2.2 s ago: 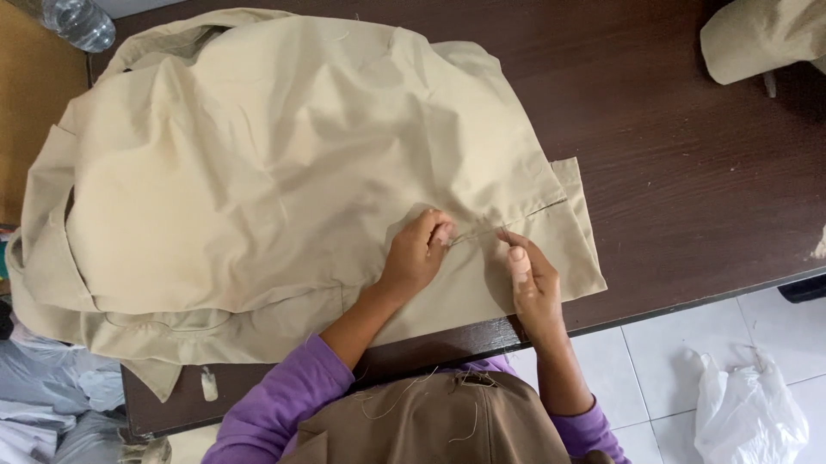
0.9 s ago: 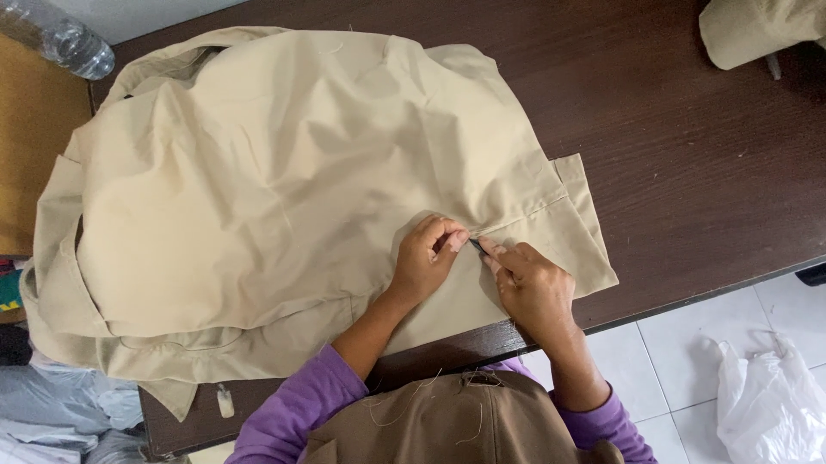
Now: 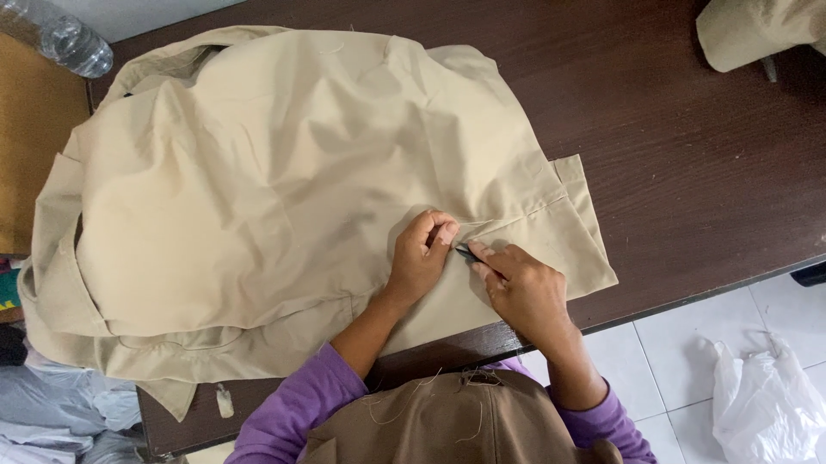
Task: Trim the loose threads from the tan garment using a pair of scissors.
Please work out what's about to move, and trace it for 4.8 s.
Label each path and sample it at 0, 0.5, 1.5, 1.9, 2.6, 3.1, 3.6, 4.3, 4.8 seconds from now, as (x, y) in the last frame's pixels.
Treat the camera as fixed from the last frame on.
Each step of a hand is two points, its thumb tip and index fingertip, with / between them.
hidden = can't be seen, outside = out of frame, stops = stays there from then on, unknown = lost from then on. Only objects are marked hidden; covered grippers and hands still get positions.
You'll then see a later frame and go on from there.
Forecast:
tan shirt: (307, 206) (306, 208) (297, 214) (300, 210) (297, 204) (292, 230) (298, 231) (299, 227) (290, 228)
black and red thread snips: (470, 255) (515, 246) (776, 358) (553, 383) (670, 358) (592, 310) (608, 297) (588, 276) (568, 256)
left hand: (454, 223)/(457, 227) (452, 226)/(453, 228) (500, 275)/(506, 269) (487, 261)/(502, 256) (501, 278)/(514, 244) (481, 333)/(496, 291) (533, 272)/(535, 253) (533, 242)/(532, 245) (537, 261)/(536, 248)
right hand: (472, 265)/(477, 256) (518, 264)/(517, 247) (767, 350)/(740, 367) (543, 374)/(509, 370) (671, 367)/(675, 328) (568, 298)/(554, 271) (600, 274)/(577, 262) (556, 268)/(554, 256) (549, 257)/(559, 259)

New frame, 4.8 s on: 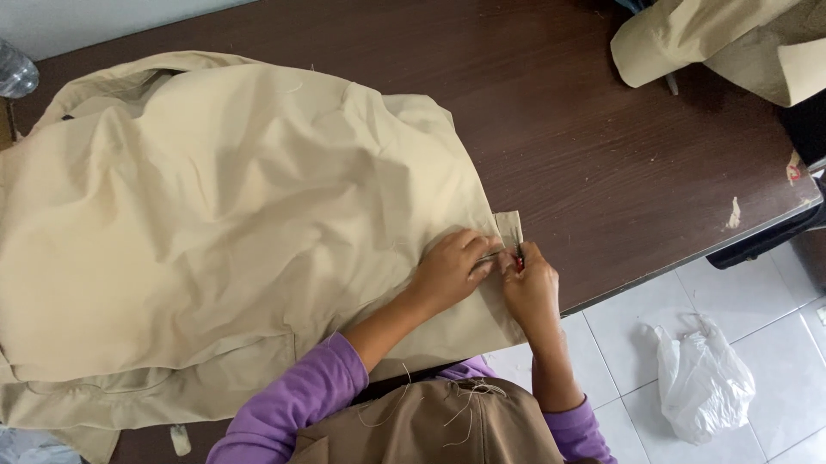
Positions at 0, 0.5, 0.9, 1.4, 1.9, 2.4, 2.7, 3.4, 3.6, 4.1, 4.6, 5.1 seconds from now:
black and red thread snips: (519, 255) (512, 268) (501, 259) (490, 265) (510, 266) (531, 268) (512, 257) (516, 252) (514, 246) (510, 248) (529, 268) (512, 284)
left hand: (491, 261)/(489, 249) (481, 252)/(482, 255) (478, 250)/(479, 251) (478, 246)/(477, 248) (481, 250)/(480, 250) (495, 276)/(491, 274) (510, 353)/(496, 362) (485, 270)/(485, 250) (484, 271)/(483, 245) (486, 274)/(481, 242) (478, 273)/(487, 253) (481, 271)/(482, 269)
right hand: (502, 257)/(511, 258) (502, 271)/(511, 254) (500, 273)/(507, 247) (496, 282)/(495, 253) (502, 284)/(495, 266) (509, 270)/(524, 248) (495, 264)/(505, 246) (497, 255)/(511, 249) (498, 252)/(511, 245) (493, 256)/(494, 250) (504, 273)/(513, 257) (499, 291)/(510, 266)

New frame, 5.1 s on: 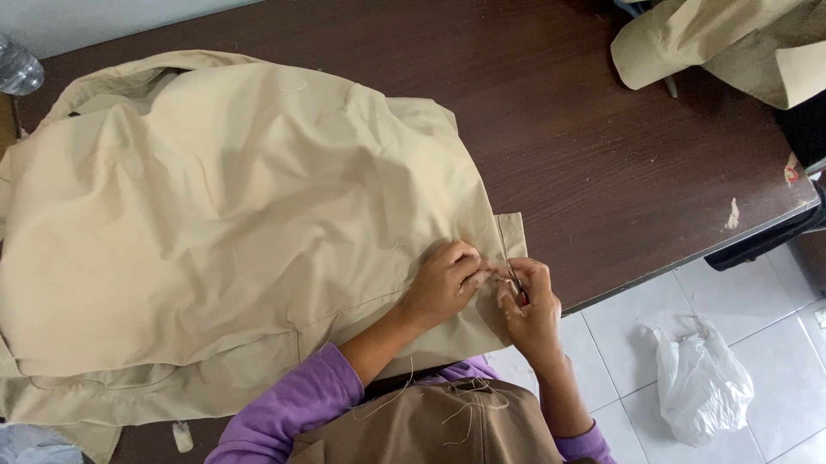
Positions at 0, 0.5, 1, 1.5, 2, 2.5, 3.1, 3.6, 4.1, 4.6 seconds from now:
black and red thread snips: (515, 282) (508, 314) (491, 305) (493, 301) (543, 276) (505, 243) (515, 240) (518, 248) (508, 240) (535, 230)
left hand: (484, 270)/(485, 267) (482, 263)/(482, 265) (469, 263)/(476, 266) (472, 265)/(476, 267) (505, 327)/(484, 329) (480, 276)/(480, 255) (485, 276)/(478, 240) (471, 260)/(478, 240) (464, 254)/(465, 236) (460, 261)/(468, 244)
right hand: (502, 290)/(512, 265) (515, 294)/(486, 295) (493, 287)/(474, 294) (495, 282)/(478, 289) (517, 266)/(522, 257) (495, 256)/(501, 247) (497, 244)/(502, 237) (486, 261)/(489, 226) (468, 242)/(481, 232) (516, 223)/(504, 229)

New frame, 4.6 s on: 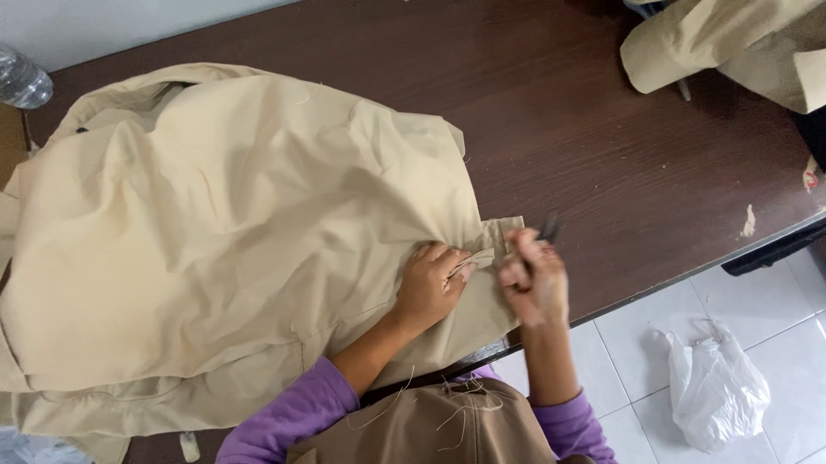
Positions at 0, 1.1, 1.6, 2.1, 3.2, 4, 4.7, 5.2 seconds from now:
tan shirt: (252, 253) (256, 257) (258, 258) (266, 252) (256, 259) (252, 261) (244, 264) (246, 281)
black and red thread snips: (542, 240) (516, 274) (499, 266) (590, 291) (717, 347) (725, 286) (405, 256) (525, 218)
left hand: (466, 271)/(473, 254) (466, 268)/(474, 253) (471, 268)/(472, 254) (472, 262)/(470, 253) (503, 341)/(518, 305) (503, 341)/(520, 308) (363, 274)/(365, 253) (330, 280)/(339, 265)
right hand: (522, 233)/(510, 239) (501, 276)/(509, 271) (486, 268)/(497, 263) (560, 288)/(559, 289) (693, 331)/(696, 316) (681, 272)/(717, 255) (404, 268)/(408, 256) (490, 221)/(487, 212)

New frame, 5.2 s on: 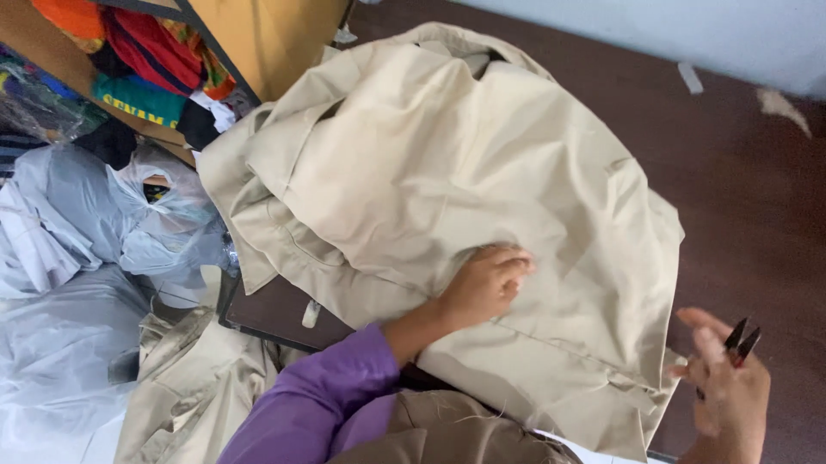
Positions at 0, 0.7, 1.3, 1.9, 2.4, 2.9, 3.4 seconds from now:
tan shirt: (445, 226) (538, 266) (596, 29) (535, 192) (548, 240) (589, 260) (531, 239)
black and red thread snips: (738, 345) hidden hidden (786, 374) (808, 463) (821, 435) outside
left hand: (511, 271)/(528, 266) (360, 118)/(370, 131) (253, 103)/(298, 106) (278, 161)/(276, 149) (272, 156)/(280, 150) (391, 75)/(387, 91) (256, 102)/(265, 106)
right hand: (698, 325)/(690, 314) outside unknown

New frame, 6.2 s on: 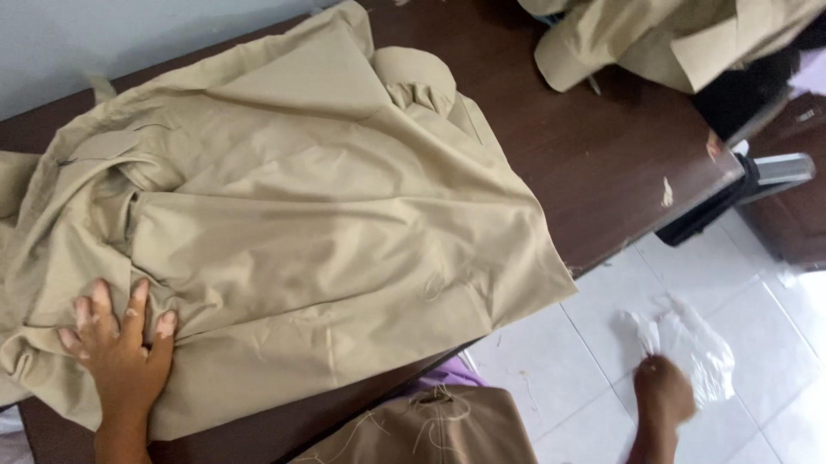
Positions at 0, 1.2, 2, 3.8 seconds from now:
tan shirt: (277, 232) (219, 187) (207, 187) (240, 133)
left hand: (167, 317)/(143, 288) (242, 231)/(223, 203) (285, 264)/(275, 236) (260, 232)/(247, 212)
right hand: (656, 368)/(650, 367) (608, 309)/(613, 298) (632, 240)/(651, 232) (523, 36)/(531, 57)

